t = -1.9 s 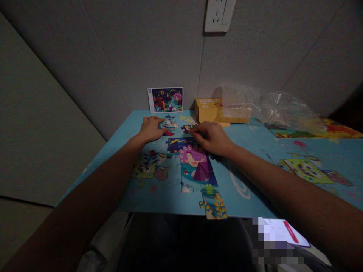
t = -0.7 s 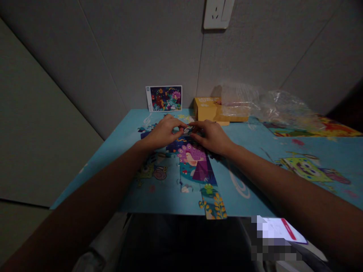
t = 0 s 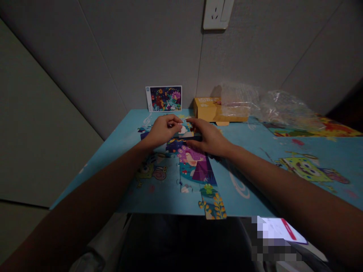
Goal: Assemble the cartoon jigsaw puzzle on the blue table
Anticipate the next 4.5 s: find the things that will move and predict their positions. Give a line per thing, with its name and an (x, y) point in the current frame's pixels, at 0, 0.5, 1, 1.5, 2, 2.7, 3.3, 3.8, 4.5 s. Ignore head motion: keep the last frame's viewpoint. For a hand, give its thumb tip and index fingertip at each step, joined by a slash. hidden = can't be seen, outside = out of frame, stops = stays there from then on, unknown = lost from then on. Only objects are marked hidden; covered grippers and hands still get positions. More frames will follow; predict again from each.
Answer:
white rabbit jigsaw edge piece: (185, 131) (187, 133) (190, 124) (195, 123) (191, 126) (189, 136) (188, 137) stops
assembled peacock jigsaw section: (195, 170) (195, 170) (195, 169) (194, 162) (193, 158) stops
left hand: (182, 126)/(182, 125) (185, 129)/(184, 127) (175, 157)/(189, 143) (172, 153)/(187, 141) (174, 147)/(186, 136) (187, 145)/(192, 126) (184, 144)/(189, 129) (184, 146)/(190, 131) (186, 147)/(190, 131)
right hand: (188, 142)/(185, 122) (187, 141)/(188, 127) (187, 132)/(193, 126) (191, 127)/(202, 126) (190, 133)/(198, 125) (189, 144)/(194, 137) (189, 146)/(192, 137) (189, 147)/(193, 140) (189, 147)/(195, 142)

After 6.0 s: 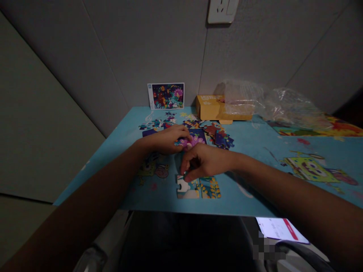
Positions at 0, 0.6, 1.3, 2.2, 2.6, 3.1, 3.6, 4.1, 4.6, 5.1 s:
right hand: (186, 182)/(183, 178) (189, 185)/(182, 179) (195, 196)/(181, 181) (198, 188)/(181, 181) (198, 184)/(181, 182) (198, 183)/(180, 182) (196, 185)/(179, 178) (196, 186)/(180, 179) (195, 187)/(180, 181) (196, 183)/(181, 181)

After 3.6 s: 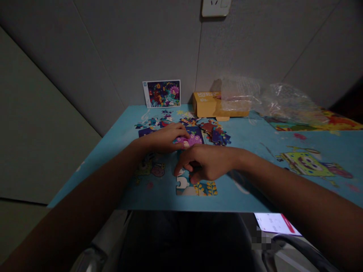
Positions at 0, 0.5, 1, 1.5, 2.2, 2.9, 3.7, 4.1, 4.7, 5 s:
white rabbit jigsaw edge piece: (185, 185) (186, 186) (185, 186) (186, 187) (188, 193) (186, 190) (185, 187) stops
right hand: (193, 183)/(176, 177) (192, 184)/(176, 178) (192, 185)/(177, 180) (193, 181)/(178, 180) (189, 192)/(174, 170) (192, 202)/(176, 177) (191, 195)/(176, 177) (190, 193)/(178, 179) (185, 177)/(178, 179) (185, 176)/(178, 179)

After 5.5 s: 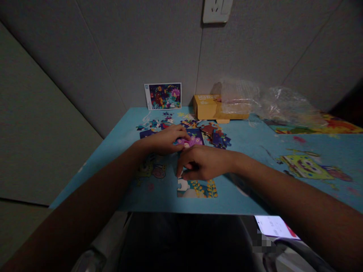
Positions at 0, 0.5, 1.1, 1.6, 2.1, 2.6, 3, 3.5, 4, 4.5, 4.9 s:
teal pond jigsaw piece: hidden hidden hidden (203, 124) (190, 128) (189, 130) (189, 129) (189, 130) (189, 132) stops
left hand: (185, 147)/(190, 142) (178, 134)/(182, 131) (177, 135)/(178, 131) (177, 135)/(178, 131) (183, 133)/(188, 122) (183, 133)/(192, 124) (183, 133)/(186, 127) (182, 135)/(189, 124) (182, 136)/(189, 128) (182, 137)/(191, 126) (177, 137)/(190, 127)
right hand: (185, 178)/(178, 179) (204, 126)/(198, 123) (203, 129)/(201, 122) (203, 127)/(202, 125) (197, 129)/(194, 127) (195, 133)/(191, 131) (196, 130)/(192, 120) (195, 129)/(192, 121) (194, 131)/(191, 124) stops

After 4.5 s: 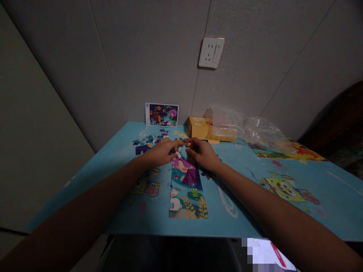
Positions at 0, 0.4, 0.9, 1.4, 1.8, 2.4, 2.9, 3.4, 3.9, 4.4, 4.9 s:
teal pond jigsaw piece: (183, 151) (182, 152) (172, 170) (167, 183) (164, 195) (164, 195) (166, 182) stops
left hand: (176, 155)/(185, 144) (172, 154)/(184, 145) (168, 152)/(177, 152) stops
right hand: (188, 151)/(185, 144) (187, 152)/(184, 144) (176, 167)/(171, 161) (172, 180)/(165, 175) (169, 196)/(159, 186) (168, 195)/(161, 186) (169, 180)/(160, 174) (166, 201)/(160, 182) (164, 198)/(160, 181) (166, 197)/(162, 184) (167, 195)/(162, 185)

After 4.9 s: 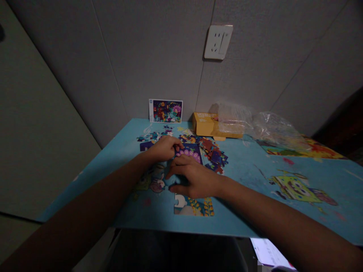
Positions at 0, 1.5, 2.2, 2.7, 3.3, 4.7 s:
left hand: (171, 149)/(183, 149) (171, 150)/(182, 150) (190, 165)/(191, 150) (189, 164)/(196, 140) (184, 155)/(189, 136) (185, 158)/(184, 143)
right hand: (171, 192)/(166, 181) (186, 186)/(176, 194) (202, 146)/(205, 144) (192, 148)/(192, 128) (198, 146)/(202, 138) (197, 144)/(197, 144)

